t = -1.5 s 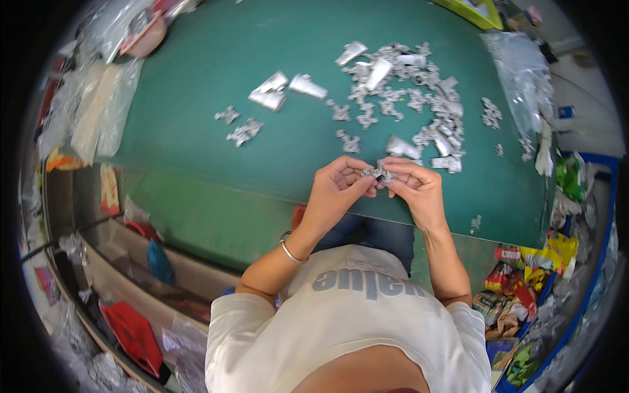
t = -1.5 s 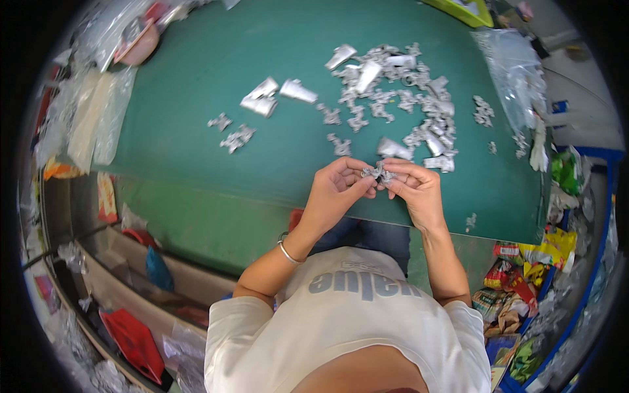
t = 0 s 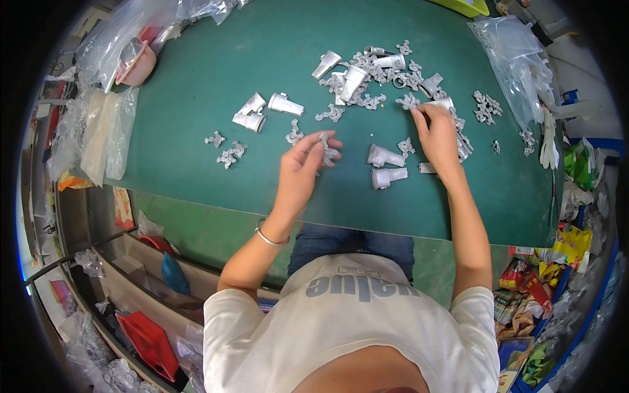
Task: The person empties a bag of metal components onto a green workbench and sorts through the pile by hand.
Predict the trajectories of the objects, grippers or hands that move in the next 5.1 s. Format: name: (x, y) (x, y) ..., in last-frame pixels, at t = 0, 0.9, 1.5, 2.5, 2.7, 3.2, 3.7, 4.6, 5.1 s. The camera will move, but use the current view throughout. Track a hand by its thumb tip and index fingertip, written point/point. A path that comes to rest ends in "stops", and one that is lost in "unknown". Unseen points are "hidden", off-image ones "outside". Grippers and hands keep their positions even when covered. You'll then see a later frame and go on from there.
grey metal bracket: (327, 152) (355, 168) (345, 184) (349, 199) (341, 197) (343, 202) (363, 209) (368, 202) (369, 207)
grey metal bracket: (408, 101) (401, 162) (391, 186) (413, 209) (417, 225) (413, 231) (391, 218) (393, 216) (389, 226)
left hand: (330, 148)/(333, 135) (370, 181)/(365, 149) (364, 195)/(356, 165) (367, 210)/(363, 175) (358, 206)/(363, 184) (356, 217)/(364, 178) (361, 227)/(363, 177) (352, 212)/(357, 198) (348, 211)/(357, 203)
right hand: (410, 114)/(415, 116) (417, 171)/(402, 177) (392, 201)/(399, 189) (391, 197)/(391, 183) (392, 207)/(386, 201) (401, 209)/(403, 201) (368, 207)/(375, 197) (386, 208)/(385, 206) (384, 215)/(388, 218)

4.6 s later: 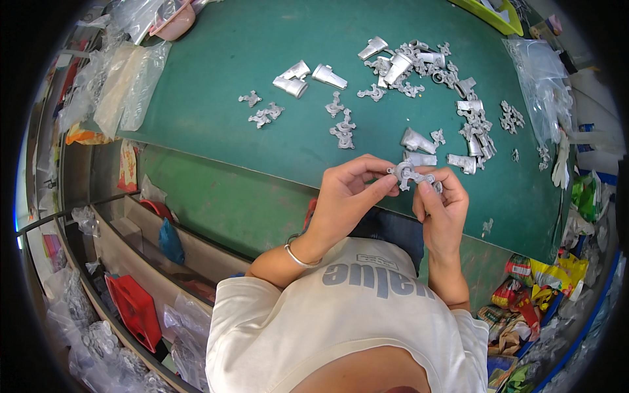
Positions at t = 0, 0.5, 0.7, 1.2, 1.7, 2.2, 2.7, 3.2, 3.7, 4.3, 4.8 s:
grey metal bracket: (406, 175) (408, 179) (412, 185) (385, 175) (301, 145) (262, 105) hidden hidden hidden hidden hidden
grey metal bracket: (435, 186) (434, 192) (434, 203) (406, 201) (302, 150) (271, 114) hidden hidden hidden hidden hidden
grey metal bracket: hidden hidden hidden hidden hidden (277, 112) (257, 108) (302, 143) (307, 150) (311, 150) (314, 152)
left hand: (392, 180)/(397, 169) (389, 178)/(397, 173) (394, 182)/(405, 181) (374, 163)/(384, 169) (288, 128)/(291, 125) (285, 116)/(270, 94) (237, 104)/(274, 101) (271, 122)/(323, 147) (277, 128)/(325, 163) (280, 127)/(330, 166) (285, 131)/(333, 168)
right hand: (421, 184)/(421, 182) (421, 189)/(423, 193) (421, 204)/(425, 212) (380, 199)/(393, 185) (345, 145)/(350, 118) (344, 124)/(346, 101) (335, 129)/(334, 112) (320, 137)/(309, 126) (321, 146)/(317, 141) (325, 143)/(319, 142) (329, 145)/(322, 144)

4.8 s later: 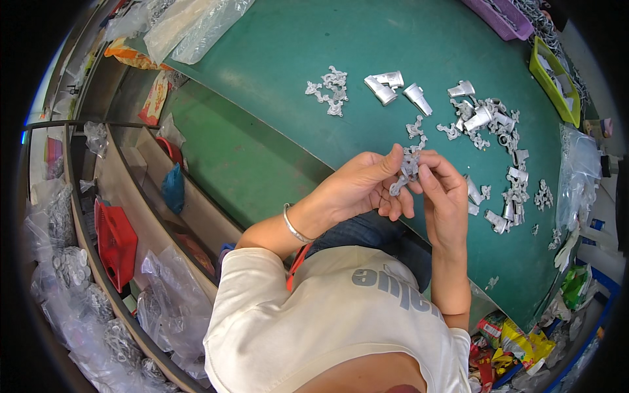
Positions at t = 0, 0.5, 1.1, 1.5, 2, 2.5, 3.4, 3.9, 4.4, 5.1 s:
grey metal bracket: (407, 169) (499, 184) (493, 243) (517, 205) hidden hidden hidden hidden hidden hidden
cross-shaped grey metal bracket: hidden hidden hidden hidden hidden (478, 174) (547, 187) hidden hidden hidden
grey metal bracket: (414, 160) (414, 160) (414, 160) (414, 160) (414, 160) (414, 160) (396, 152) (388, 148) (427, 161) (422, 177)
left hand: (393, 138)/(415, 189) (423, 172)/(426, 180) (475, 265)/(500, 227) (444, 208)/(455, 181) (387, 144)/(395, 137) (469, 179)/(473, 160) (390, 154)/(393, 131) (387, 158)/(396, 137) (418, 167)/(420, 147) (419, 182)/(427, 167)
right hand: (423, 169)/(415, 164) (509, 188)/(504, 183) (505, 248)/(499, 230) (527, 205)/(525, 199) (507, 163)/(512, 155) (469, 185)/(485, 172) (552, 189)/(554, 188) (420, 134)/(427, 119) (444, 172)/(432, 173) (441, 192)/(428, 197)

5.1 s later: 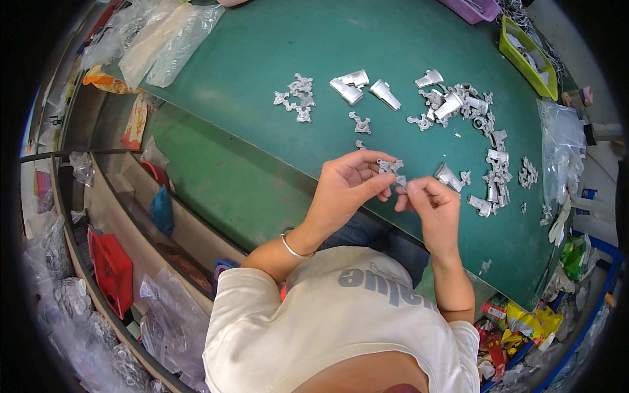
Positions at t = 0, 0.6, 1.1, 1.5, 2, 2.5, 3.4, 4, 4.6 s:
grey metal bracket: (392, 172) (526, 168) hidden hidden hidden hidden hidden hidden hidden
grey metal bracket: (361, 123) (361, 123) (377, 133) (411, 158) (418, 182) (412, 180) (424, 203) (428, 211) (433, 222)
grey metal bracket: (361, 146) (361, 146) (361, 146) (361, 146) (361, 146) (375, 159) (431, 204) (438, 214) (442, 226)
left hand: (387, 178)/(394, 161) (363, 148)/(360, 123) (366, 135)/(368, 126) (394, 171)/(395, 154) (379, 175)/(379, 144) (363, 156)/(363, 148) (405, 208)/(406, 215) (411, 216)/(411, 224) (411, 230)/(411, 222)
right hand: (412, 185)/(400, 191) (525, 169)/(533, 171) (388, 142)/(390, 128) (428, 158)/(413, 164) (434, 172)/(420, 168) (395, 180)/(400, 156) (445, 190)/(415, 184) (446, 200)/(420, 196) (455, 208)/(424, 193)

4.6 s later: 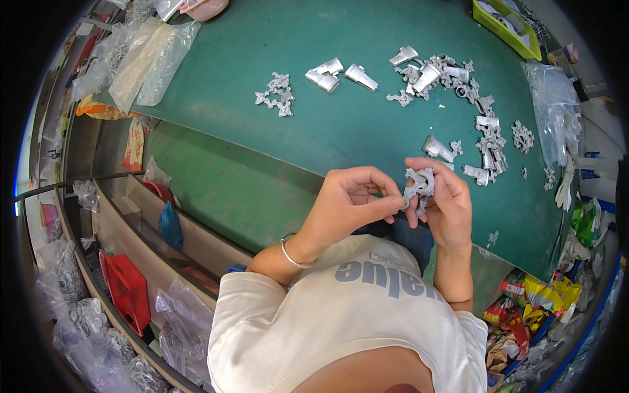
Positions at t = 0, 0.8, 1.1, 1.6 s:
left hand: (397, 201)/(397, 194) (395, 211)/(392, 203) (399, 216)/(397, 209) (404, 211)/(405, 201)
right hand: (441, 173)/(407, 163) (439, 175)/(408, 170) (440, 177)/(411, 174) (450, 177)/(420, 171)

